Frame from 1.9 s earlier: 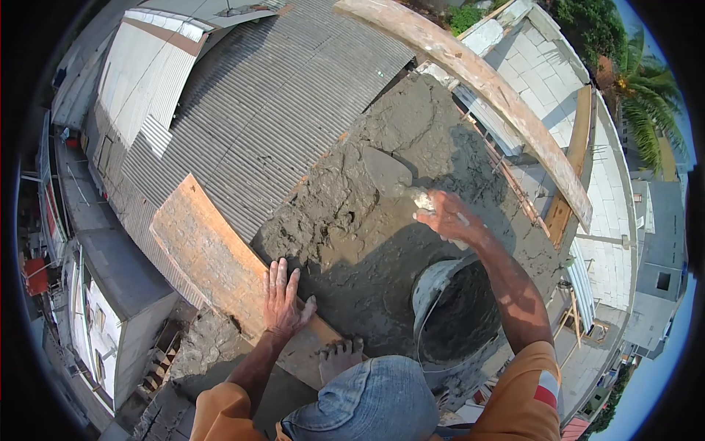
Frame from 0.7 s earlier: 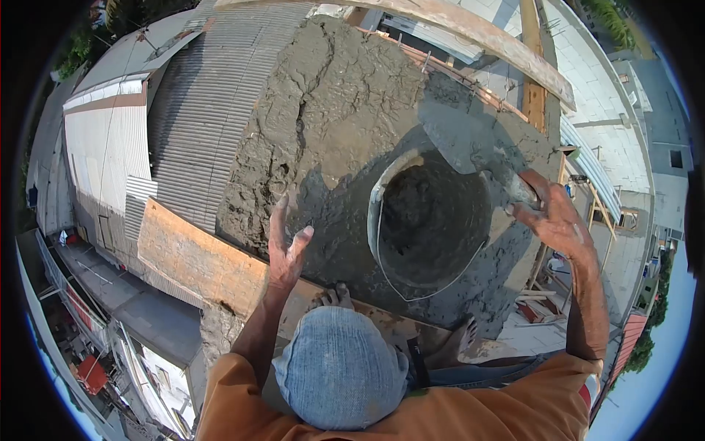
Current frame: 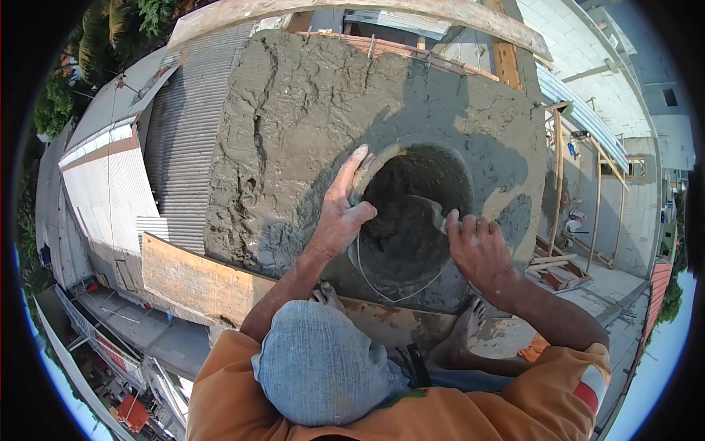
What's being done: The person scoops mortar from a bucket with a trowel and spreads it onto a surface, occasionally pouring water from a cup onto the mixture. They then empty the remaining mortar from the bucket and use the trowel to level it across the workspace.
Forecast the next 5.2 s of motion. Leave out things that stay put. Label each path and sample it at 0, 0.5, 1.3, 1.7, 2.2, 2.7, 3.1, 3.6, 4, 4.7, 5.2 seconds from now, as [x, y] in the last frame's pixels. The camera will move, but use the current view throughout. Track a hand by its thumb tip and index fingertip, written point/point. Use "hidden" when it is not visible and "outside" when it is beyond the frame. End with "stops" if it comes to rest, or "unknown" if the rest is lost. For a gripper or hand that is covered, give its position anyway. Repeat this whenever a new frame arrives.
pointed metal trowel with pale handle: [424, 215] [446, 192] [423, 248] [402, 234] [360, 126] [254, 49] [240, 53] [251, 42] [253, 38] [247, 48] [240, 33]
mortar bucket with wire handle: [410, 215] [418, 220] [418, 225] [402, 210] [379, 204] stops
left hand: [368, 207]/[365, 150] [389, 223]/[384, 159] [396, 241]/[402, 181] [355, 225]/[333, 166] [264, 244]/[240, 227] [278, 260]/[255, 238] stops
right hand: [460, 238]/[454, 214] [480, 217]/[477, 192] [448, 273]/[448, 251] [439, 272]/[439, 249] [411, 168]/[417, 141] [255, 54]/[269, 59] [242, 56]/[241, 68] [259, 53]/[276, 52] [264, 46]/[276, 38] [255, 56]/[273, 48] [257, 41]/[263, 28]

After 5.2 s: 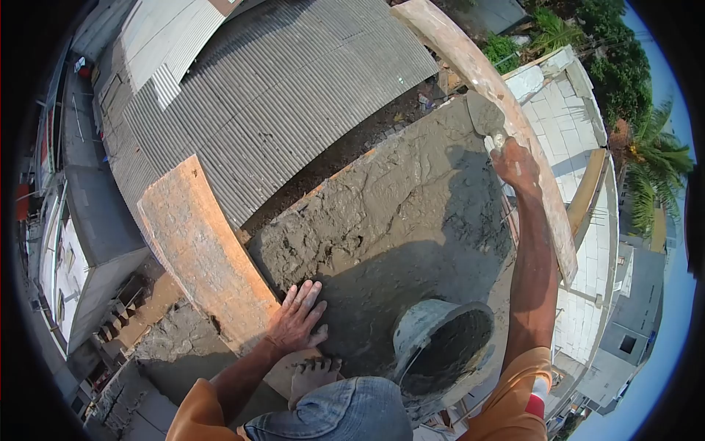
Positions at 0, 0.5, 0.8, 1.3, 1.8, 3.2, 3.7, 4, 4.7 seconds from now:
pointed metal trowel with pale handle: [488, 123] [468, 104] [457, 109] [467, 109] [464, 127] [488, 166] [527, 305] [487, 361] [472, 363]
mortar bucket with wire handle: [443, 345] [443, 345] [443, 345] [443, 345] [443, 345] [443, 345] [443, 345] [443, 345] [449, 368]
left hand: [323, 328]/[322, 303] [324, 327]/[321, 302] [322, 326]/[321, 302] [323, 327]/[321, 302] [323, 328]/[320, 303] [326, 325]/[325, 302] [327, 322]/[332, 299] [448, 328]/[443, 298] [458, 370]/[478, 346]
right hand: [491, 152]/[503, 148] [492, 128]/[490, 117] [481, 133]/[476, 117] [498, 137]/[492, 124] [492, 157]/[484, 137] [489, 187]/[489, 192] [520, 340]/[526, 318] [490, 391]/[502, 373] [471, 388]/[485, 373]

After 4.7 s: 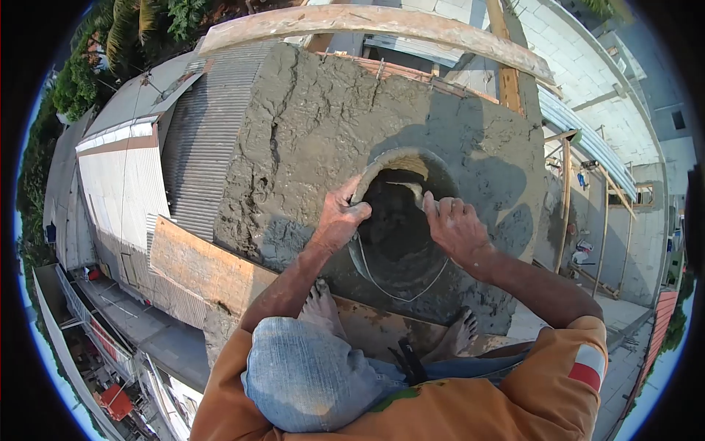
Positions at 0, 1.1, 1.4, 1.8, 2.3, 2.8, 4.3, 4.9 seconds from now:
pointed metal trowel with pale handle: [408, 193] [451, 217] [446, 246] [442, 245] [443, 206] [437, 230] [407, 239] [339, 181]
mortar bucket with wire handle: [403, 218] [418, 227] [420, 226] [419, 225] [418, 227] [418, 224] [407, 219] [390, 210]
left hand: [368, 204]/[373, 168] [401, 226]/[399, 191] [403, 226]/[402, 188] [405, 224]/[401, 185] [401, 226]/[394, 189] [400, 223]/[396, 185] [367, 223]/[360, 181] [273, 259]/[251, 245]
right hand: [448, 223]/[437, 193] [479, 247]/[475, 219] [474, 268]/[466, 245] [474, 269]/[464, 244] [472, 239]/[464, 215] [472, 248]/[462, 227] [441, 262]/[437, 246] [376, 220]/[380, 202]

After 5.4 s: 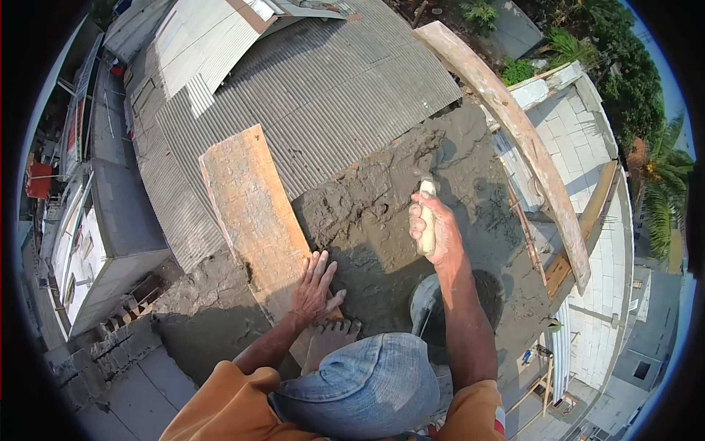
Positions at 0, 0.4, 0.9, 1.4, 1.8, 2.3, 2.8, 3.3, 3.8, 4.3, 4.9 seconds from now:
pointed metal trowel with pale handle: [425, 176] [434, 170] [415, 189] [445, 159] [402, 192] [356, 234] [510, 301] [470, 323] [464, 341] [457, 360] [483, 348]
mortar bucket with wire handle: [441, 312] [441, 312] [441, 312] [441, 312] [441, 312] [441, 312] [441, 312] [454, 321] [458, 337] [462, 340] [468, 344]
left hand: [342, 291]/[333, 261] [341, 291]/[334, 261] [342, 292]/[335, 262] [340, 292]/[336, 264] [340, 292]/[336, 264] [339, 293]/[338, 268] [428, 291]/[422, 270] [453, 318]/[471, 291] [464, 341]/[482, 313] [466, 349]/[484, 321] [475, 356]/[490, 329]
right hand: [421, 196]/[413, 197] [429, 193]/[419, 193] [429, 215]/[437, 198] [459, 193]/[469, 177] [419, 221]/[428, 202] [383, 273]/[390, 253] [507, 348]/[518, 329] [470, 349]/[485, 333] [470, 363]/[480, 348] [464, 378]/[472, 364] [475, 374]/[487, 361]

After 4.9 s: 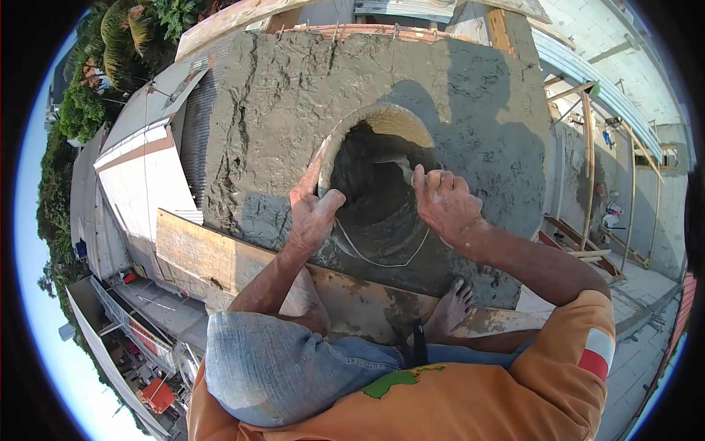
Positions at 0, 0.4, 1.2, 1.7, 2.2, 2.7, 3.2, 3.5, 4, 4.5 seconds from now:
pointed metal trowel with pale handle: [397, 168] [399, 178] [393, 204] [379, 233] [339, 161] [207, 157] [183, 182] [208, 201] [216, 157] [212, 147]
mortar bucket with wire handle: [378, 180] [384, 178] [381, 188] [379, 184] [351, 173] [339, 168] stops
left hand: [335, 191]/[328, 148] [340, 193]/[331, 150] [352, 206]/[352, 151] [336, 198]/[330, 153] [269, 169]/[265, 149] [249, 234]/[247, 216] [232, 248]/[237, 233] [252, 255]/[249, 238] [238, 256]/[236, 241] [240, 252]/[235, 236]
right hand: [435, 202]/[424, 175] [440, 206]/[426, 177] [428, 222]/[422, 201] [413, 263]/[416, 253] [387, 214]/[396, 197] [219, 158]/[220, 143] [203, 179]/[197, 167] [223, 207]/[229, 194] [228, 161]/[238, 149] [225, 150]/[239, 142]

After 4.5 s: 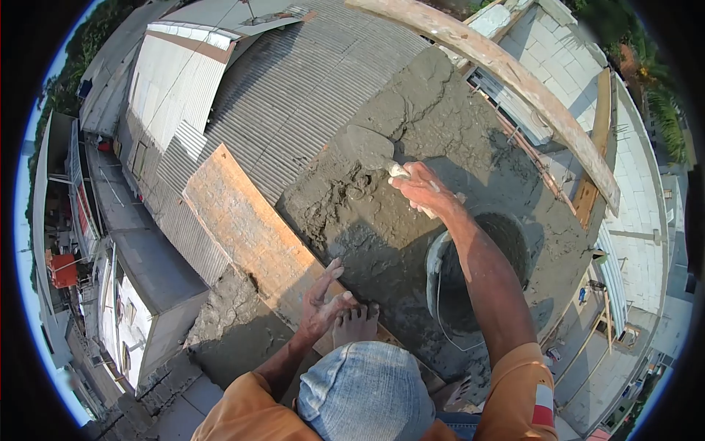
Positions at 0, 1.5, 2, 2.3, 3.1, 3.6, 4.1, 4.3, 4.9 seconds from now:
pointed metal trowel with pale handle: [374, 154] [510, 281] [499, 299] [485, 309] [445, 94] [535, 188] [537, 275] [502, 306] [525, 249]
mortar bucket with wire handle: [476, 270] [494, 273] [489, 288] [488, 283] [476, 274] [479, 271] [518, 259] [521, 265] [465, 225]
left hand: [349, 295]/[341, 268] [502, 274]/[506, 238] [495, 285]/[512, 250] [485, 281]/[500, 242] [449, 274]/[434, 236] [458, 262]/[461, 228] [500, 279]/[534, 240] [498, 279]/[537, 250] [426, 233]/[426, 179]
right hand: [392, 174]/[408, 177] [524, 305]/[529, 280] [515, 334]/[518, 309] [504, 330]/[505, 315] [472, 136]/[472, 105] [555, 249]/[561, 218] [542, 323]/[547, 293] [508, 337]/[514, 316] [539, 312]/[532, 287]

